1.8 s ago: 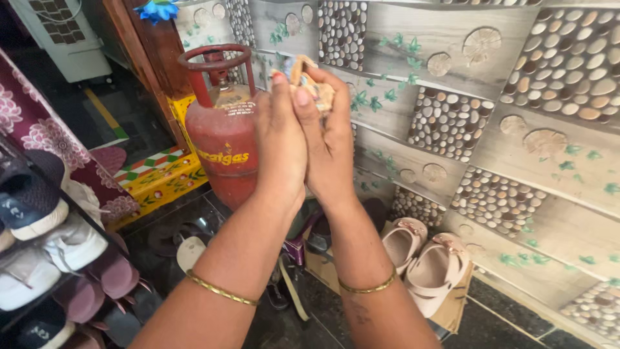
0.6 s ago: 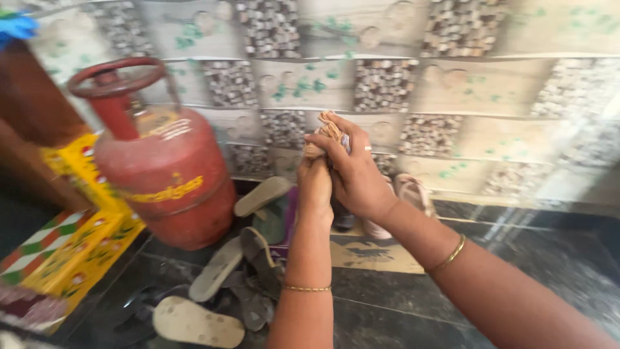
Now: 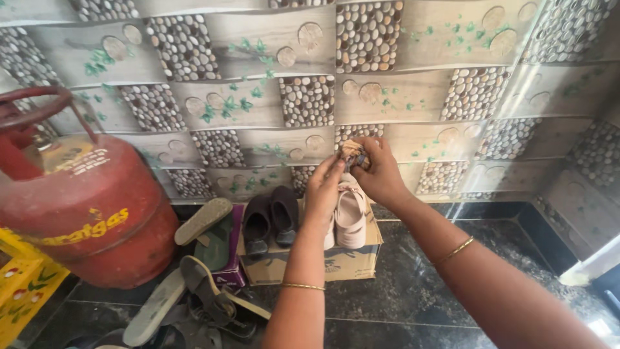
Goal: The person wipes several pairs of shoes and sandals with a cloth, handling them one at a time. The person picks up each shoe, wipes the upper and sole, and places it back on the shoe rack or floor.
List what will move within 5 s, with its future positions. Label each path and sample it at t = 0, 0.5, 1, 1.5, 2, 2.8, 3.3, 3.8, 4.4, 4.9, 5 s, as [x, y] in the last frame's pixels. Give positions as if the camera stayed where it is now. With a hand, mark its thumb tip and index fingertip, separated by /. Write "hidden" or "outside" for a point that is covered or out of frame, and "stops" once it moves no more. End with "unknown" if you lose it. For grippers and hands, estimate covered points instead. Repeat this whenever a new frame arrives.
crumpled beige patterned cloth: [353, 153] [369, 202] [378, 214] [459, 143] [600, 92] [532, 145] [484, 141] [601, 105] [523, 133] [546, 118] [574, 114]
pale pink sandal with bow: [350, 215] [350, 215] [365, 190] [404, 126] [514, 141] [533, 105] [486, 98] [498, 138] [493, 160] [501, 163] [506, 149]
left hand: [340, 167]/[342, 159] [353, 224]/[348, 209] [368, 220]/[367, 213] [422, 162]/[386, 134] [503, 197]/[461, 136] [499, 174]/[484, 110] [466, 155]/[446, 104] [468, 184]/[467, 125] [478, 200]/[465, 143] [487, 192]/[470, 144] [489, 179]/[474, 134]
right hand: [354, 168]/[357, 143] [363, 210]/[374, 194] [369, 214]/[375, 213] [447, 154]/[452, 144] [586, 105]/[581, 80] [530, 153]/[536, 124] [484, 152]/[479, 126] [588, 102]/[612, 79] [511, 145]/[518, 120] [553, 120]/[558, 97] [575, 116]/[595, 94]

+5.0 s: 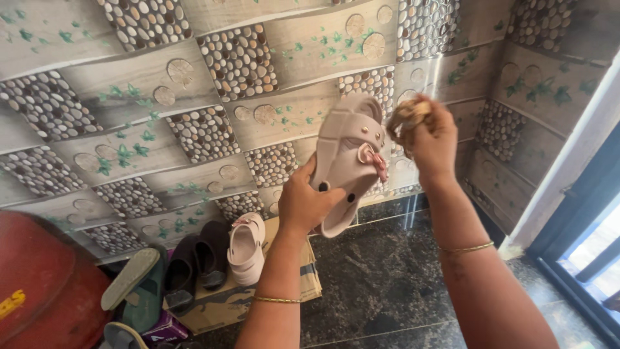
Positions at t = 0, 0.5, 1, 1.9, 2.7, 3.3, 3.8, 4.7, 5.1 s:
crumpled beige patterned cloth: [408, 116] [372, 123] [358, 111] [334, 163] [364, 144] [344, 139] [347, 135] [340, 151] [321, 163]
pale pink sandal with bow: [349, 161] [322, 145] [341, 153] [295, 151] [318, 147] [306, 140] [297, 132] [252, 153] [270, 151]
left hand: [342, 192]/[325, 150] [309, 167]/[295, 140] [322, 175]/[317, 144] [283, 165]/[293, 157] [304, 162]/[312, 156] [315, 145]/[309, 134] [319, 145]/[287, 137] [251, 143]/[254, 139] [292, 148]/[295, 140]
right hand: [410, 118]/[418, 96] [377, 133]/[368, 114] [363, 125]/[364, 110] [341, 170]/[340, 167] [371, 145]/[367, 137] [348, 147]/[348, 136] [349, 148]/[345, 144] [355, 151]/[342, 137] [338, 168]/[327, 157]

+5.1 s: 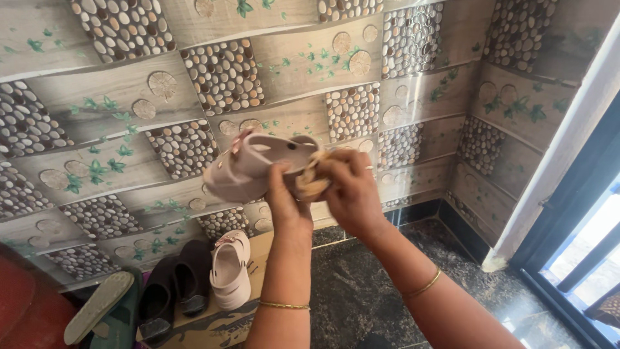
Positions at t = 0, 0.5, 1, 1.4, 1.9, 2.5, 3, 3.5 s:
crumpled beige patterned cloth: [314, 178] [367, 129] [317, 180] [341, 162] [335, 169] [351, 142] [358, 143] [306, 193]
pale pink sandal with bow: [262, 167] [323, 165] [268, 153] [298, 138] [289, 137] [303, 157] [309, 172] [282, 183]
left hand: [284, 163]/[286, 155] [334, 165]/[326, 149] [284, 163]/[275, 166] [311, 159]/[294, 155] [298, 163]/[281, 158] [317, 177]/[286, 183] [330, 196]/[304, 189] [299, 205]/[289, 193]
right hand: [331, 183]/[320, 173] [368, 138]/[370, 114] [330, 188]/[332, 174] [344, 165]/[342, 147] [319, 180]/[318, 166] [334, 146]/[347, 134] [359, 155]/[355, 132] [320, 196]/[306, 189]

